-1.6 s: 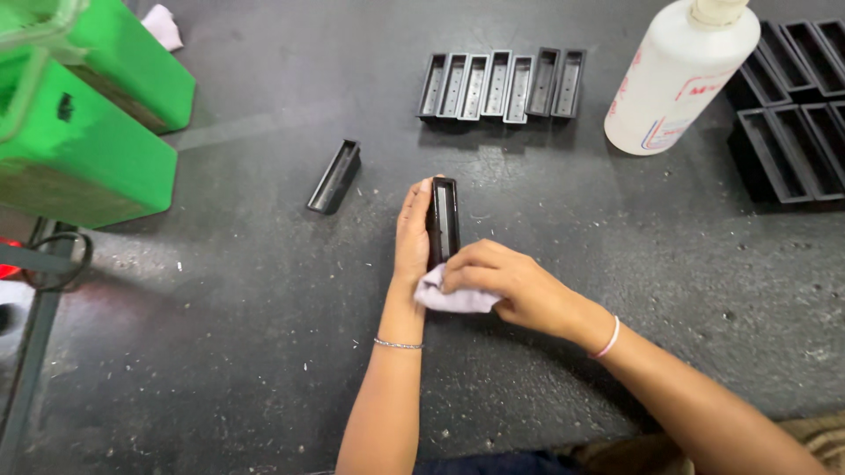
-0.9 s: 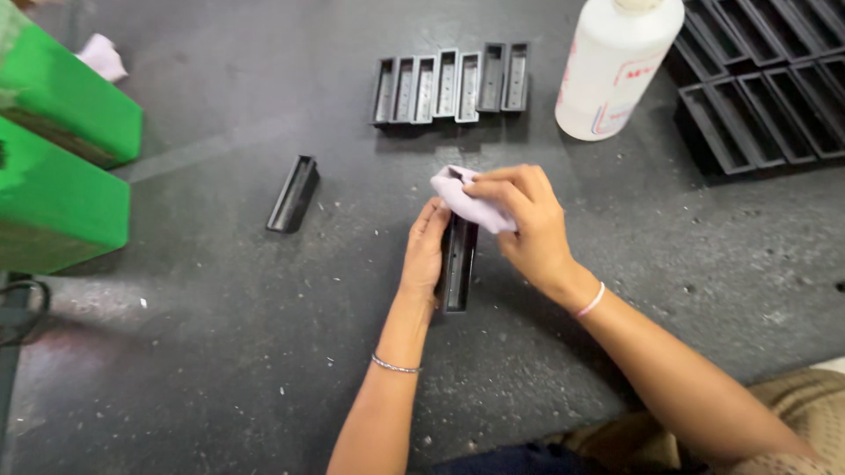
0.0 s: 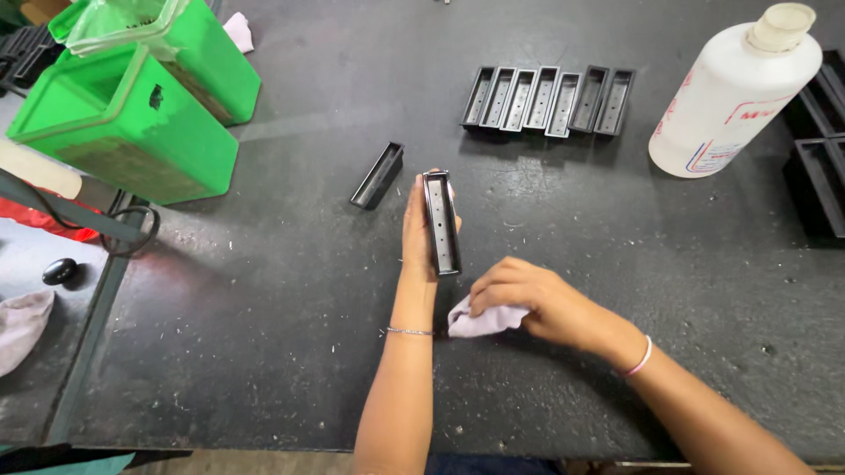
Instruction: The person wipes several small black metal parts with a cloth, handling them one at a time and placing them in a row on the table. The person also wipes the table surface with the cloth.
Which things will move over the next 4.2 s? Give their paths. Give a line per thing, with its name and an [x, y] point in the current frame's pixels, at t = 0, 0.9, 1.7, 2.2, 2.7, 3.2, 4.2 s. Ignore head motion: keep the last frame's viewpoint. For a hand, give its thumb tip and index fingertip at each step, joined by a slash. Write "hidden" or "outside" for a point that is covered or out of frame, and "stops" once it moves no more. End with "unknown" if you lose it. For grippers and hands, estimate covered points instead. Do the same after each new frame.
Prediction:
pale lilac cloth: [483, 318] [527, 229] [530, 247] [555, 222] [551, 220] [549, 219] [543, 230]
black rectangular metal part: [442, 223] [500, 267] [454, 224] [460, 225] [466, 233] [493, 245] [495, 252]
left hand: [417, 179]/[443, 185] [500, 210]/[512, 209] [422, 186]/[446, 173] [419, 190]/[462, 183] [450, 194]/[475, 181] [485, 198]/[511, 181] [489, 202]/[519, 183]
right hand: [512, 319]/[477, 309] [554, 249]/[531, 212] [541, 259]/[521, 228] [556, 218]/[551, 199] [559, 209]/[549, 195] [556, 213]/[554, 187] [547, 231]/[539, 204]

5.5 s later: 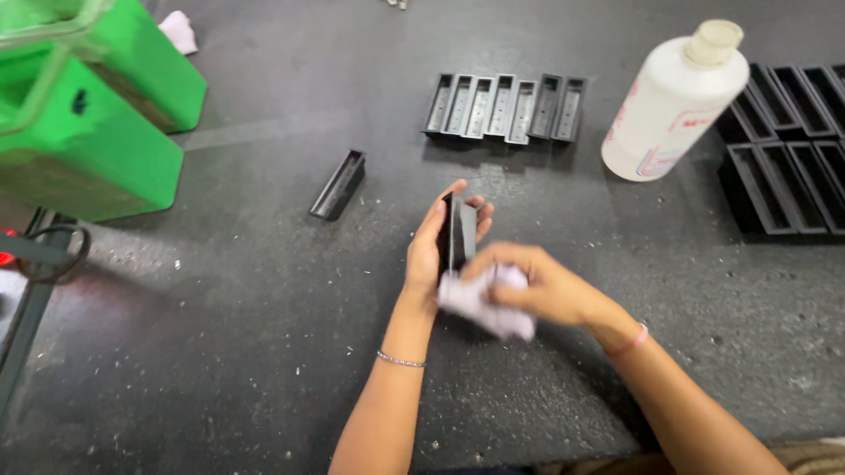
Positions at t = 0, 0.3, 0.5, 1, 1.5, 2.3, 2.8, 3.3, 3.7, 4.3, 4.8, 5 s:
pale lilac cloth: [486, 301] [505, 308] [515, 255] [524, 238] [523, 236] [523, 223] [502, 256] [539, 211] [487, 249] [478, 255] [490, 267] [509, 242]
black rectangular metal part: [457, 235] [435, 238] [432, 237] [437, 230] [431, 226] [493, 231] [489, 215] [498, 231] [474, 225] [470, 223] [433, 215] [435, 216]
left hand: [439, 202]/[463, 183] [411, 196]/[431, 174] [410, 196]/[428, 172] [412, 193]/[418, 167] [405, 194]/[406, 171] [472, 229]/[474, 204] [461, 222]/[482, 194] [472, 215]/[498, 192] [456, 215]/[471, 190] [454, 212]/[470, 186] [408, 198]/[432, 173] [412, 198]/[436, 175]
right hand: [493, 299]/[468, 283] [505, 301]/[478, 289] [514, 245]/[503, 226] [525, 224]/[517, 209] [525, 225]/[518, 208] [529, 210]/[531, 193] [502, 247]/[493, 227] [540, 202]/[548, 174] [490, 250]/[487, 224] [484, 265]/[476, 237] [493, 260]/[478, 237] [505, 234]/[501, 209]

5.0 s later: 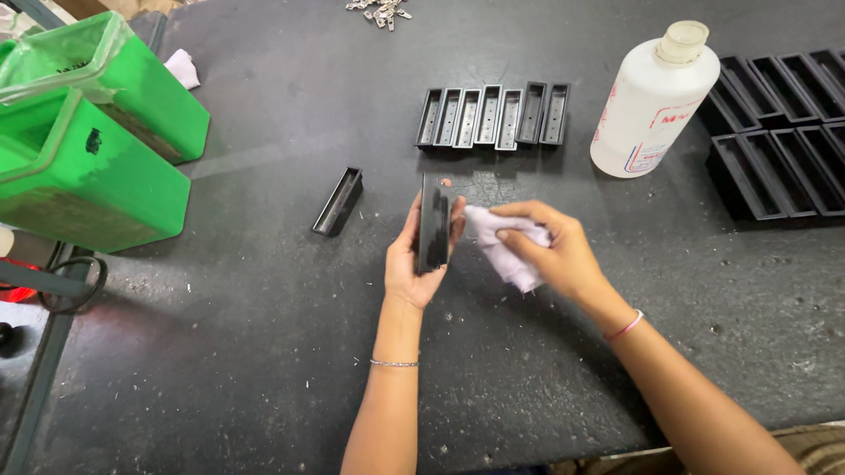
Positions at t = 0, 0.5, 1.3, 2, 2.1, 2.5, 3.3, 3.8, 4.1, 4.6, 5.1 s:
pale lilac cloth: [507, 244] [528, 222] [547, 209] [541, 213] [539, 214] [532, 217] [586, 180] [583, 186] [580, 187] [553, 196] [550, 196]
black rectangular metal part: [433, 223] [428, 222] [395, 223] [395, 164] [399, 146] [413, 117] [412, 117] [400, 117] [376, 126] stops
black rectangular metal part: [429, 117] [429, 117] [429, 117] [429, 117] [429, 117] [429, 117] [429, 117] [420, 117] [404, 120] [392, 121] [394, 113]
black rectangular metal part: [449, 117] [449, 117] [449, 117] [449, 117] [449, 117] [449, 117] [449, 117] [438, 115] [422, 116] [409, 117] [410, 109]
black rectangular metal part: [469, 119] [469, 119] [469, 119] [469, 119] [469, 119] [469, 119] [469, 119] [457, 114] [439, 112] [426, 112] [426, 107]
black rectangular metal part: [488, 115] [488, 115] [488, 115] [488, 115] [488, 115] [488, 115] [488, 115] [472, 104] [455, 97] [441, 91] [440, 91]
black rectangular metal part: [508, 120] [508, 120] [508, 120] [508, 120] [508, 120] [508, 120] [514, 108] [491, 100] [472, 90] [457, 87] [458, 89]
black rectangular metal part: [531, 113] [531, 113] [531, 113] [531, 113] [531, 113] [531, 113] [535, 103] [508, 92] [488, 85] [473, 80] [475, 83]
black rectangular metal part: [554, 115] [554, 115] [554, 115] [554, 115] [554, 115] [554, 115] [559, 105] [528, 92] [507, 81] [492, 76] [493, 77]
left hand: [411, 208]/[432, 184] [412, 208]/[430, 184] [392, 214]/[376, 210] [416, 181]/[388, 176] [414, 160]/[388, 155] [413, 127]/[388, 115] [563, 158]/[575, 108] [546, 130]/[547, 85] [525, 118]/[522, 75] [514, 107]/[494, 58] [462, 117]/[409, 86]
right hand: [503, 236]/[497, 213] [524, 214]/[525, 191] [544, 198]/[546, 179] [539, 200]/[540, 185] [537, 202]/[538, 185] [532, 207]/[533, 189] [592, 168]/[598, 151] [589, 172]/[593, 155] [586, 173]/[589, 156] [554, 183]/[558, 166] [551, 183]/[555, 167]

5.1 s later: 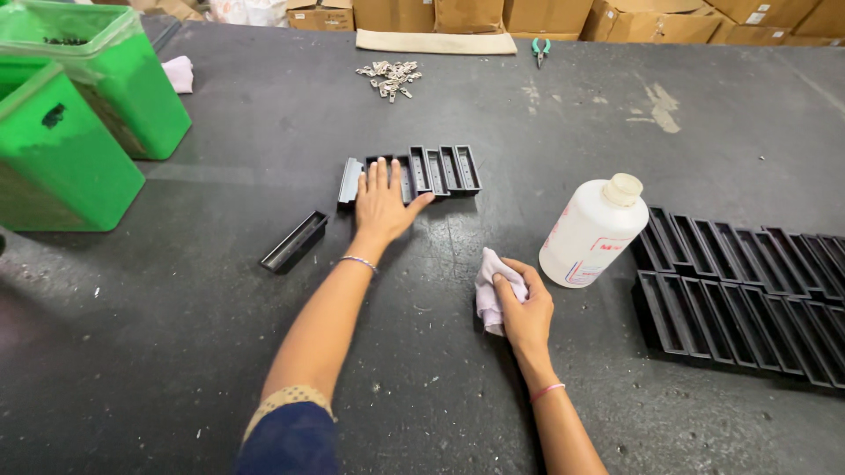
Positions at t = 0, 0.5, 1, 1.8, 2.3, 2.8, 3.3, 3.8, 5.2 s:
left hand: [432, 195]/[392, 155] [426, 191]/[409, 153] [452, 195]/[444, 156] [486, 191]/[474, 154] [480, 188]/[478, 159] [463, 199]/[444, 145] [470, 194]/[436, 140] [487, 186]/[483, 155] [353, 190]/[333, 167]

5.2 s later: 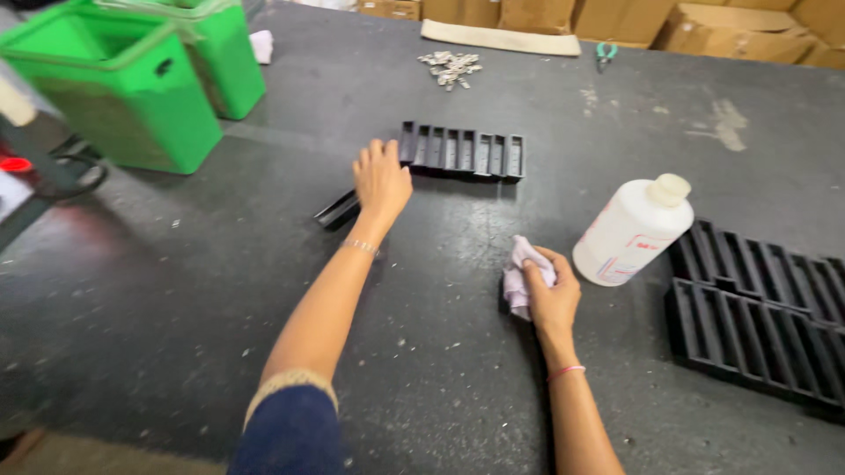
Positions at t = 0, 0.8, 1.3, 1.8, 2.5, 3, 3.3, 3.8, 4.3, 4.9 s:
pale lilac cloth: [524, 274] [526, 281] [491, 248] [423, 275] [460, 250] [450, 247] [404, 280] [428, 253] [365, 334] [473, 270]
black rectangular metal part: [338, 211] [421, 253] [440, 265] [437, 265] [431, 292] [429, 295] [422, 265] [431, 280] [386, 239] [397, 248]
left hand: [404, 167]/[390, 142] [409, 218]/[424, 228] [439, 228]/[454, 227] [437, 234]/[449, 230] [444, 248]/[456, 249] [440, 248]/[454, 243] [421, 229]/[435, 229] [426, 231]/[443, 228] [367, 205]/[387, 201] [388, 210]/[411, 219]
right hand: [528, 262]/[535, 251] [537, 271]/[528, 254] [497, 240]/[500, 222] [427, 283]/[417, 259] [468, 263]/[463, 236] [456, 267]/[449, 241] [410, 294]/[399, 273] [438, 276]/[426, 252] [383, 337]/[358, 325] [475, 260]/[477, 244]

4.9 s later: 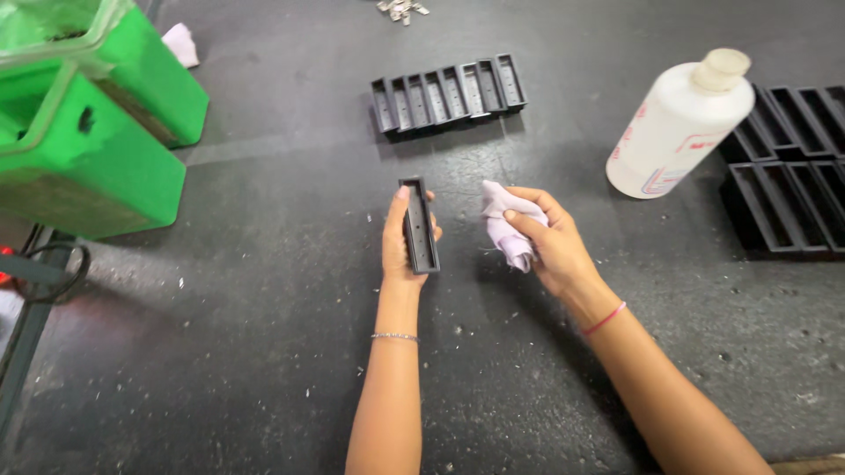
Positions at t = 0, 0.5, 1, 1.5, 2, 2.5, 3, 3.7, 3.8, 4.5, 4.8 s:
pale lilac cloth: [510, 224] [510, 220] [458, 271] [450, 272] [485, 246] [491, 252] [485, 299] [461, 276] [453, 287] [503, 241] [506, 229]
black rectangular metal part: [419, 226] [461, 247] [434, 239] [429, 235] [415, 232] [456, 248] [407, 226] [425, 214] [429, 214] [434, 205] [470, 215]
left hand: [396, 190]/[423, 190] [454, 205]/[481, 190] [418, 198]/[439, 178] [410, 199]/[428, 176] [396, 192]/[417, 165] [446, 205]/[468, 179] [385, 192]/[401, 166] [387, 208]/[390, 194] [386, 206]/[388, 194] [385, 190]/[419, 176] [433, 192]/[467, 183]
right hand: [509, 214]/[504, 195] [515, 203]/[511, 188] [452, 267]/[449, 246] [451, 275]/[443, 253] [482, 237]/[476, 216] [482, 236]/[477, 211] [474, 292]/[447, 279] [459, 264]/[454, 237] [446, 277]/[435, 254] [498, 225]/[486, 206] [506, 214]/[504, 188]

